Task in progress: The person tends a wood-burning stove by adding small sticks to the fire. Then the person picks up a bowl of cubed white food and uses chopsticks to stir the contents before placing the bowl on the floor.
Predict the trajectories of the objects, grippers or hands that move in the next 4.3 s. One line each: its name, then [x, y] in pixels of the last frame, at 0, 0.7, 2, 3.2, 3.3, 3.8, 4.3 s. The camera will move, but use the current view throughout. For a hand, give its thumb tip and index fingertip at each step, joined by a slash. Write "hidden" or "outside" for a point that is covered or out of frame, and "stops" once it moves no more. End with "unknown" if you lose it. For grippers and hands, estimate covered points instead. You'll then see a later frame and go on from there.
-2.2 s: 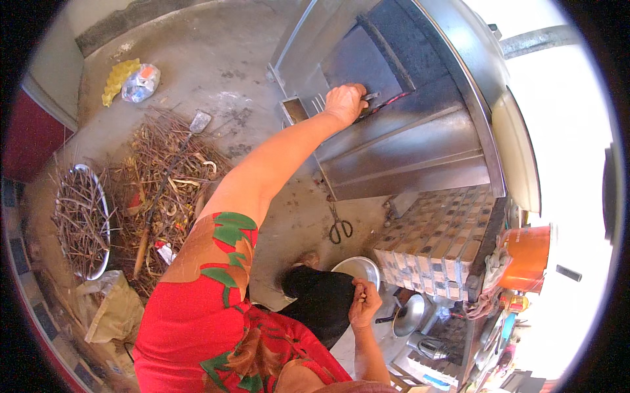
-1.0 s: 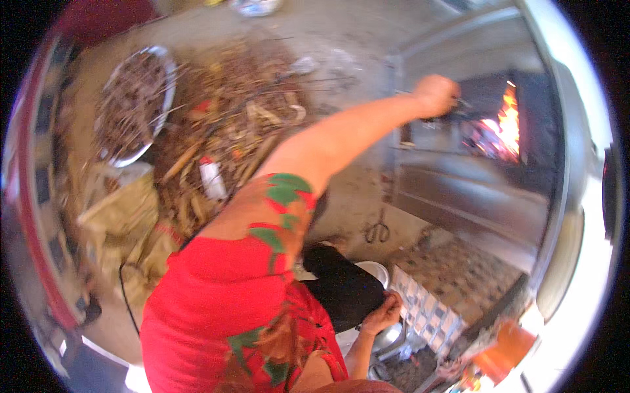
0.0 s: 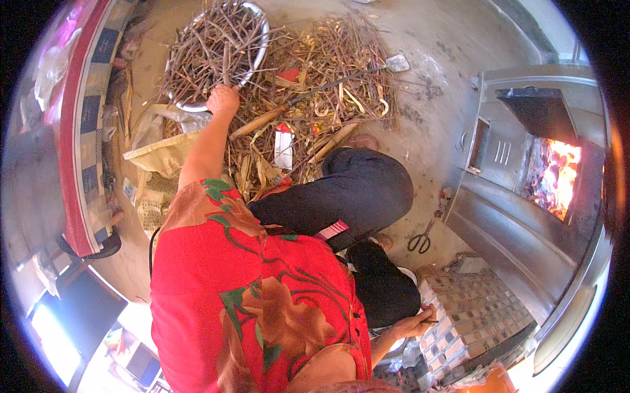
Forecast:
metal basin of twigs: [217, 55] [217, 55] [217, 55] [217, 55] [211, 52] [237, 57] [240, 73]
short brown stick: [226, 65] [278, 76] [548, 151] hidden hidden hidden hidden
left hand: [237, 87]/[220, 90] [282, 107]/[277, 112] [551, 184]/[552, 144] [234, 89]/[212, 86] [244, 100]/[219, 80] [271, 85]/[268, 79] [266, 62]/[257, 64]

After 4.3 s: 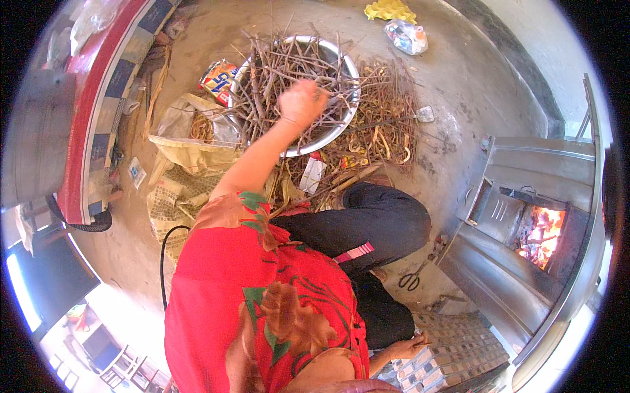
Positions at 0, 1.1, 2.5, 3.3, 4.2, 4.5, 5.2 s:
long knobby stick: hidden [221, 69] [447, 181] [536, 212] hidden hidden hidden
left hand: [324, 94]/[314, 92] [223, 81]/[225, 84] [404, 179]/[414, 164] [533, 238]/[537, 229] [241, 87]/[240, 83] [261, 98]/[252, 97] [261, 86]/[258, 77]
right hand: [425, 337]/[425, 332] [420, 324]/[419, 322] [412, 336]/[414, 334] [408, 338]/[407, 336] [418, 336]/[418, 332] [416, 338]/[417, 335] [416, 338]/[417, 338]

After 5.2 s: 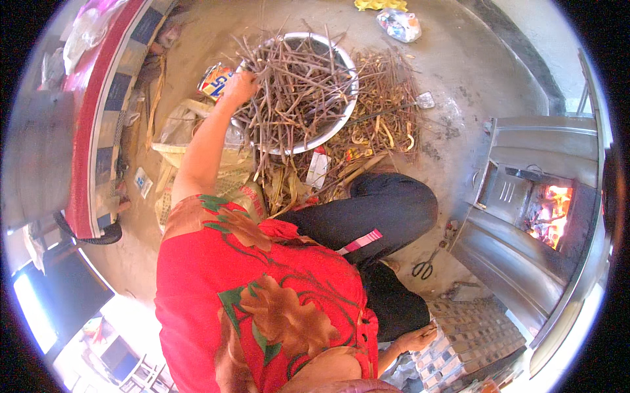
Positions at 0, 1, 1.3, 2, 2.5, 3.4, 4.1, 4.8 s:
curved pale stick: [258, 61] [353, 73] [485, 163] [541, 180] hidden hidden hidden hidden
small bunch of sticks: hidden hidden hidden hidden hidden hidden [305, 88] [325, 99]
left hand: [258, 87]/[254, 79] [323, 90]/[327, 80] [447, 163]/[451, 155] [544, 200]/[545, 189] [408, 177]/[407, 170] [246, 134]/[245, 139] [280, 102]/[288, 86] [324, 116]/[310, 102]

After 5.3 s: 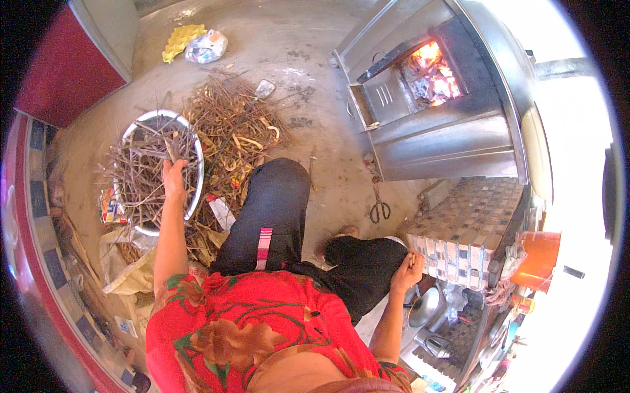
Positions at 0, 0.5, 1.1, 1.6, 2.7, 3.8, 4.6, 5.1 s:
metal stove door: [394, 59] [394, 59] [394, 59] [394, 59] [394, 59] [394, 59] [428, 73] [452, 86]
small bunch of sticks: [172, 152] [186, 133] [232, 127] [236, 132] hidden hidden hidden hidden
left hand: [184, 161]/[181, 155] [188, 129]/[194, 112] [242, 138]/[248, 124] [249, 146]/[252, 139] [447, 78]/[445, 82] [341, 57]/[337, 53] [413, 122]/[409, 108] [445, 148]/[433, 132]

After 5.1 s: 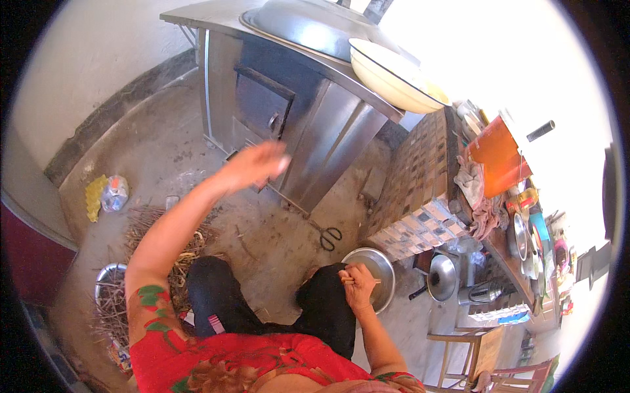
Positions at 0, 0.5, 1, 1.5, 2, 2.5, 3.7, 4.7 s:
yellow enamel bowl of white cubes: [396, 79] [398, 77] [386, 55] [227, 149] [235, 173] [233, 181] [229, 180] [234, 184]
pair of wooden chopsticks: [358, 280] [361, 279] [355, 277] [393, 235] [306, 184] [299, 196] [293, 196] [261, 204]
left hand: [285, 164]/[282, 153] [397, 68]/[381, 86] [366, 74]/[371, 75] [217, 195]/[215, 174] [224, 221]/[222, 201] [226, 225]/[222, 206] [225, 226]/[219, 205] [228, 226]/[225, 207]
right hand: [344, 271]/[347, 272] [345, 269]/[347, 267] [341, 266]/[341, 263] [419, 234]/[405, 236] [327, 175]/[316, 182] [299, 191]/[295, 190] [301, 186]/[296, 196] [270, 200]/[269, 206]

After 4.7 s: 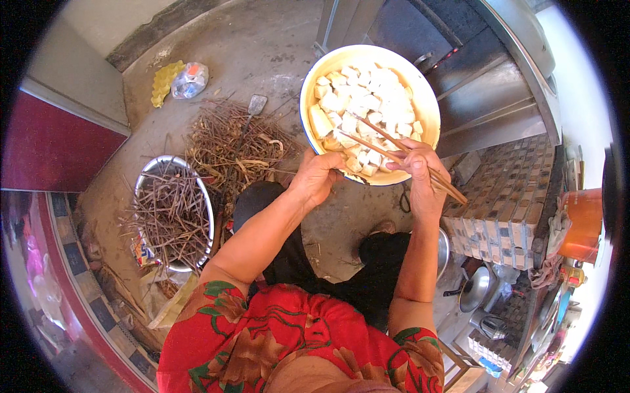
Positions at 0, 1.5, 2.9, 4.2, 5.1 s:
pair of wooden chopsticks: [404, 157] [387, 188] [385, 174] [407, 173] [456, 155]
right hand: [421, 160]/[409, 161] [369, 188]/[378, 177] [379, 176]/[381, 171] [389, 166]/[395, 159] [468, 151]/[456, 145]

